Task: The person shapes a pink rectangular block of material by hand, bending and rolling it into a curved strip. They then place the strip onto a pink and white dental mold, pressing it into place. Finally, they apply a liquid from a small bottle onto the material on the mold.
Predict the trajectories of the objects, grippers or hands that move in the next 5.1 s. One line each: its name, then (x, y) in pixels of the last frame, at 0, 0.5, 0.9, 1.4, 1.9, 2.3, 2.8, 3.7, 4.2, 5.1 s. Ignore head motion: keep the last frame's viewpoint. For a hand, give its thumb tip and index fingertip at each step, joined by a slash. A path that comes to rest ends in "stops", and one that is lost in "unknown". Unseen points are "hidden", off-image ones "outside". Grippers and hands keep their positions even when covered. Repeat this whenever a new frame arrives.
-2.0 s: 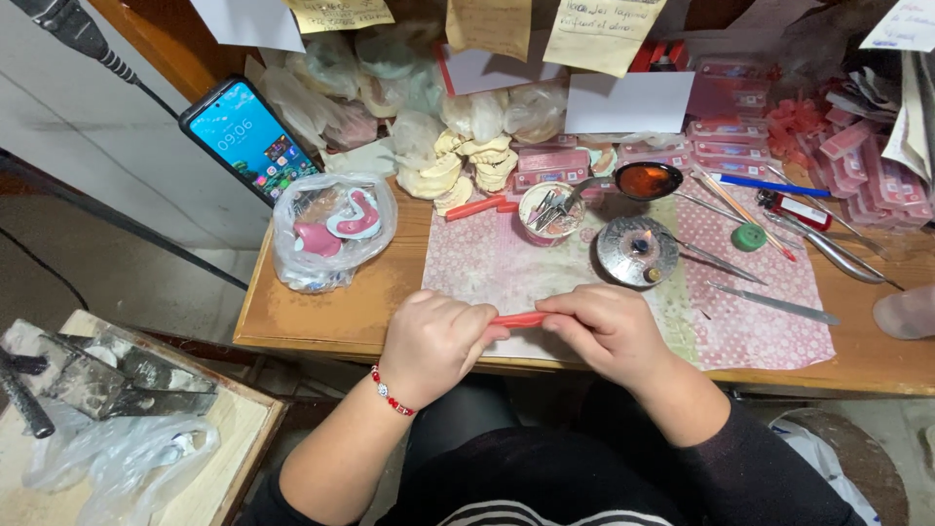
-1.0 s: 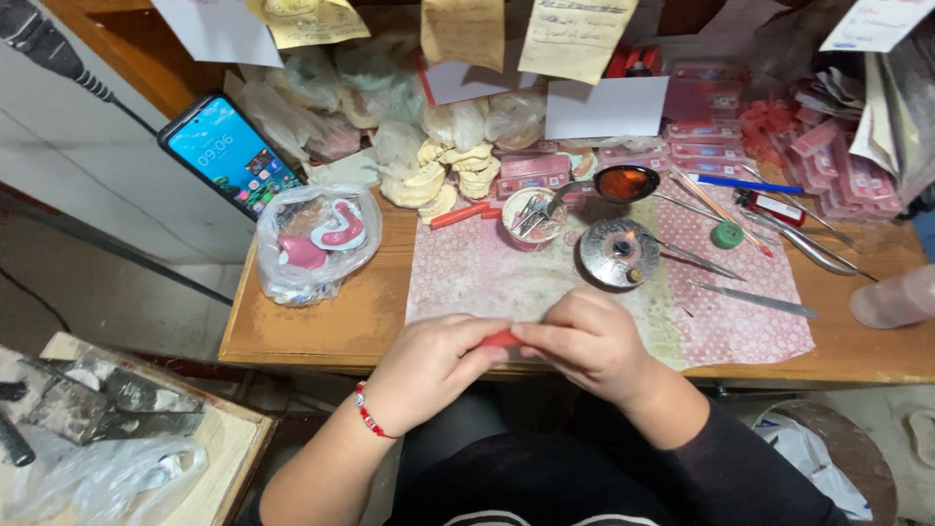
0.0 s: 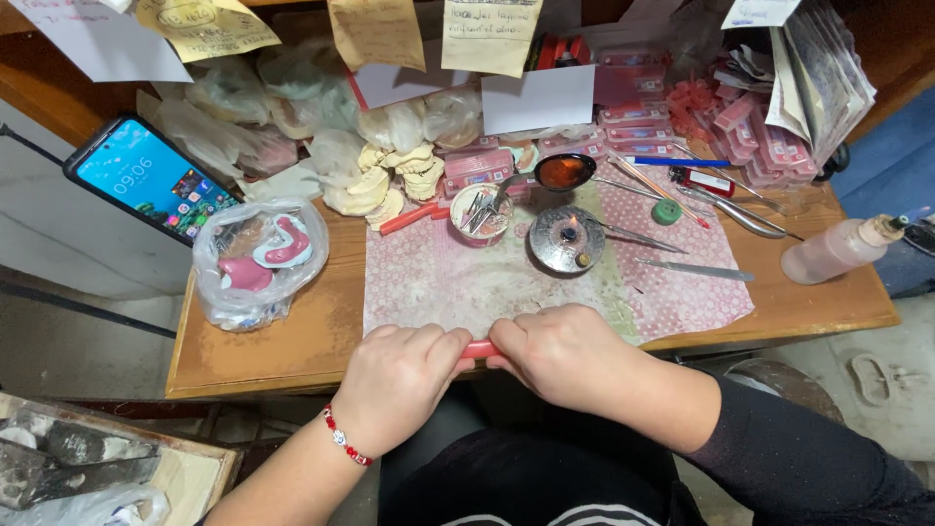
red-pink wax strip: (481, 349) (474, 348) (471, 343) (516, 315) (491, 343) (497, 352) (503, 376) (498, 357) (492, 355) (492, 343)
left hand: (476, 364)/(455, 349) (456, 361)/(444, 345) (438, 357)/(433, 341) (418, 354)/(403, 304) (442, 359)/(430, 344) (447, 370)/(442, 351) (447, 403)/(453, 380) (478, 376)/(463, 352) (470, 378)/(456, 352) (463, 360)/(460, 335)
right hand: (489, 360)/(516, 348) (496, 359)/(527, 347) (512, 353)/(529, 339) (549, 332)/(580, 320) (535, 354)/(549, 343) (540, 363)/(553, 349) (542, 383)/(559, 370) (508, 374)/(545, 353) (506, 367)/(545, 346) (550, 331)/(532, 322)

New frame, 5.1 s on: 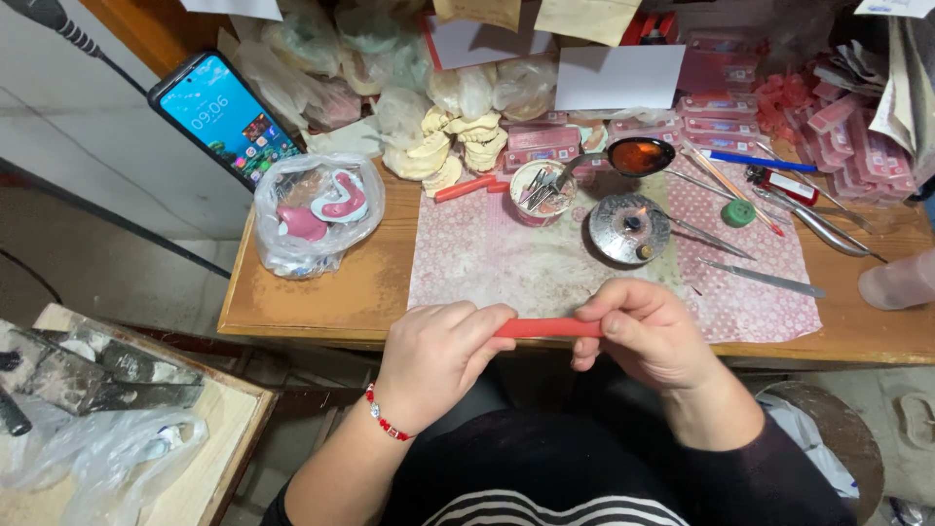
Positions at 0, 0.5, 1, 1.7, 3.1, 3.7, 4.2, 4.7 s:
red-pink wax strip: (544, 327) (531, 337) (539, 336) (543, 334) (539, 337) (536, 340) (525, 337) (525, 337)
left hand: (514, 340)/(512, 315) (531, 347)/(523, 332) (532, 348)/(530, 330) (514, 350)/(507, 327) (532, 351)/(515, 340) (518, 356)/(505, 337) (536, 347)/(510, 338) (512, 349)/(503, 335)
right hand: (605, 324)/(585, 312) (545, 340)/(551, 323) (556, 346)/(579, 333) (572, 348)/(621, 337) (544, 353)/(595, 341) (552, 356)/(599, 340) (544, 344)/(536, 313) (567, 338)/(569, 323)

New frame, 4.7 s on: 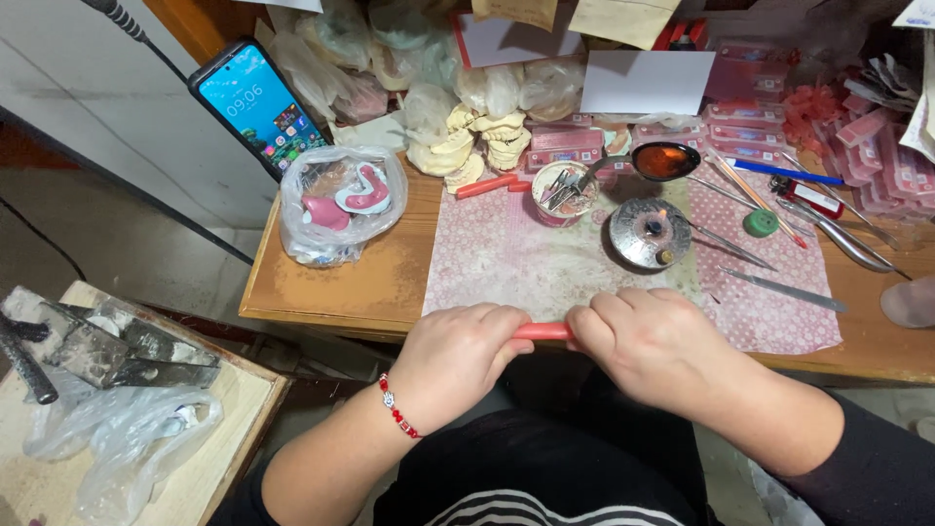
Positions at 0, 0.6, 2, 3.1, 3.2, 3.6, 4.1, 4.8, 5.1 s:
red-pink wax strip: (544, 332) (526, 339) (539, 277) (592, 198) (597, 195) (597, 203) (585, 220) (571, 216) (556, 203)
pale blue-white dental mold: (327, 218) (327, 218) (324, 229) (494, 253) (498, 242) (505, 233) (498, 263) (486, 281) (482, 285)
pink dental base plate: (326, 212) (326, 212) (323, 224) (481, 234) (450, 211) (490, 247) (495, 259) (485, 266) (480, 270)
left hand: (530, 343)/(522, 329) (500, 359)/(470, 347) (325, 238)/(314, 229) (474, 235)/(462, 213) (450, 214)/(438, 208) (472, 246)/(457, 223) (494, 269)/(485, 234) (488, 270)/(469, 237) (480, 270)/(462, 258)
right hand: (586, 335)/(588, 321) (563, 344)/(584, 329) (564, 297)/(561, 274) (522, 261)/(550, 255) (526, 251)/(556, 248) (519, 257)/(553, 254) (518, 274)/(551, 268) (509, 264)/(548, 266) (559, 240)/(556, 228)

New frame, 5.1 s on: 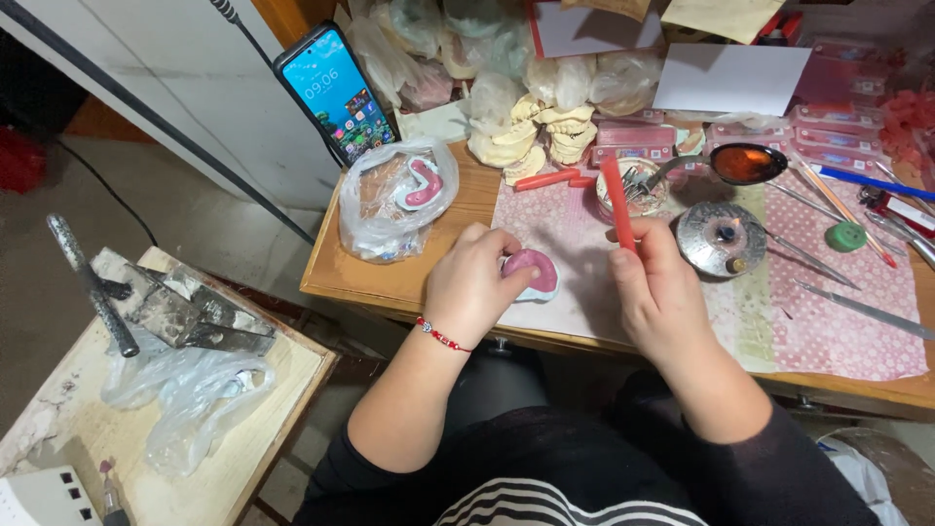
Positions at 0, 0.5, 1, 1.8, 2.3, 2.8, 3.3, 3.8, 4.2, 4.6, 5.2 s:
red-pink wax strip: (619, 207) (529, 256) (522, 250) (529, 245) (522, 247) (516, 254) (515, 263) (525, 265) (528, 260) (528, 261) (531, 269)
pale blue-white dental mold: (533, 285) (498, 290) stops
left hand: (533, 271)/(515, 257) (516, 274)/(521, 240) (510, 255)/(503, 248) (480, 286)/(487, 234) (494, 293)/(513, 236) (505, 309)/(508, 244) (512, 308)/(518, 240) (529, 313)/(535, 244) (526, 312)/(528, 247) (528, 314)/(529, 247) (538, 310)/(535, 241)
right hand: (620, 246)/(616, 234) (564, 261)/(558, 236) (547, 264)/(547, 249) (546, 259)/(548, 237) (541, 259)/(534, 244) (527, 263)/(526, 246) (540, 261)/(542, 250) (555, 276)/(543, 250) (550, 264)/(556, 256) (545, 262)/(557, 256) (554, 262)/(560, 254)

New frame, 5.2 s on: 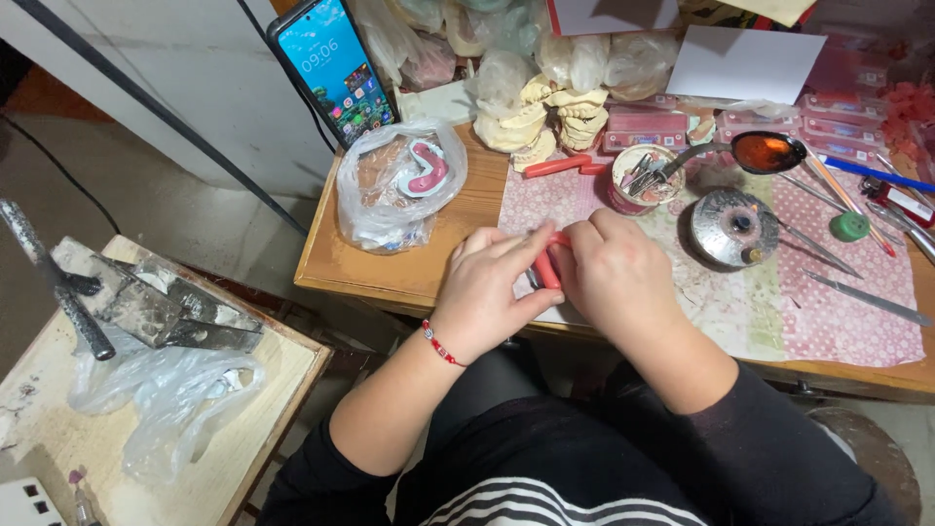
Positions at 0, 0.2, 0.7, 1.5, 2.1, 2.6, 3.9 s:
red-pink wax strip: (548, 257) (561, 243) (562, 243) (572, 244) (566, 244) (613, 301) (746, 301)
pale blue-white dental mold: (546, 281) (546, 281) (546, 281) (546, 281) (547, 263) (548, 253) (532, 233)
pink dental base plate: (548, 260) (548, 260) (548, 260) (548, 260) (548, 260) (543, 248) (517, 227)
flat metal scalpel: (875, 301) (875, 301) (875, 301) (875, 301) (875, 301) (875, 301) (818, 335)
left hand: (555, 299)/(553, 227) (555, 300)/(554, 229) (552, 299)/(551, 231) (565, 287)/(566, 232) (567, 289)/(559, 232) (524, 280)/(500, 210) (753, 321)/(728, 317)
right hand: (571, 250)/(578, 241) (577, 267)/(572, 227) (581, 255)/(595, 250) (585, 261)/(583, 237) (591, 251)/(593, 240) (657, 301)/(656, 296) (830, 368)/(821, 336)

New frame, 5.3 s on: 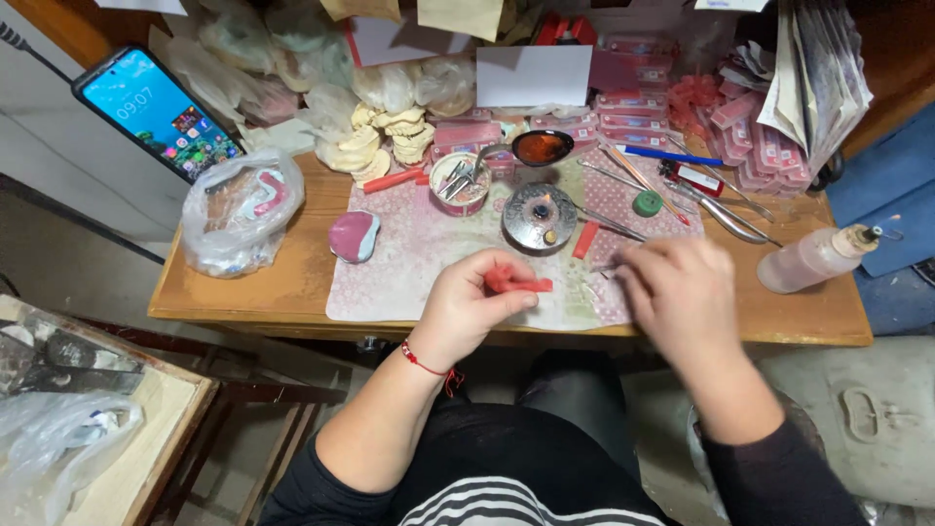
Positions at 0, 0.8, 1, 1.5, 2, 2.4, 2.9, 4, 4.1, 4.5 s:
red-pink wax strip: (510, 281) (507, 270) (499, 272) (492, 271) (490, 270) (489, 270) (485, 263) (503, 276) stops
flat metal scalpel: (609, 272) (648, 261) stops
left hand: (545, 300)/(538, 272) (513, 306)/(512, 253) (514, 306)/(519, 255) (492, 294)/(504, 256) (493, 294)/(504, 255) (493, 292)/(505, 248) (493, 280)/(497, 243) (515, 334)/(510, 248) (517, 335)/(514, 252) (500, 297)/(505, 277)
right hand: (623, 269)/(622, 252) (522, 271)/(523, 249) (516, 275)/(515, 252) (511, 285)/(521, 260) (514, 285)/(525, 267) (516, 290)/(525, 272) (482, 312)/(488, 285) (514, 283)/(523, 263) (514, 286)/(523, 268) (512, 291)/(525, 280)

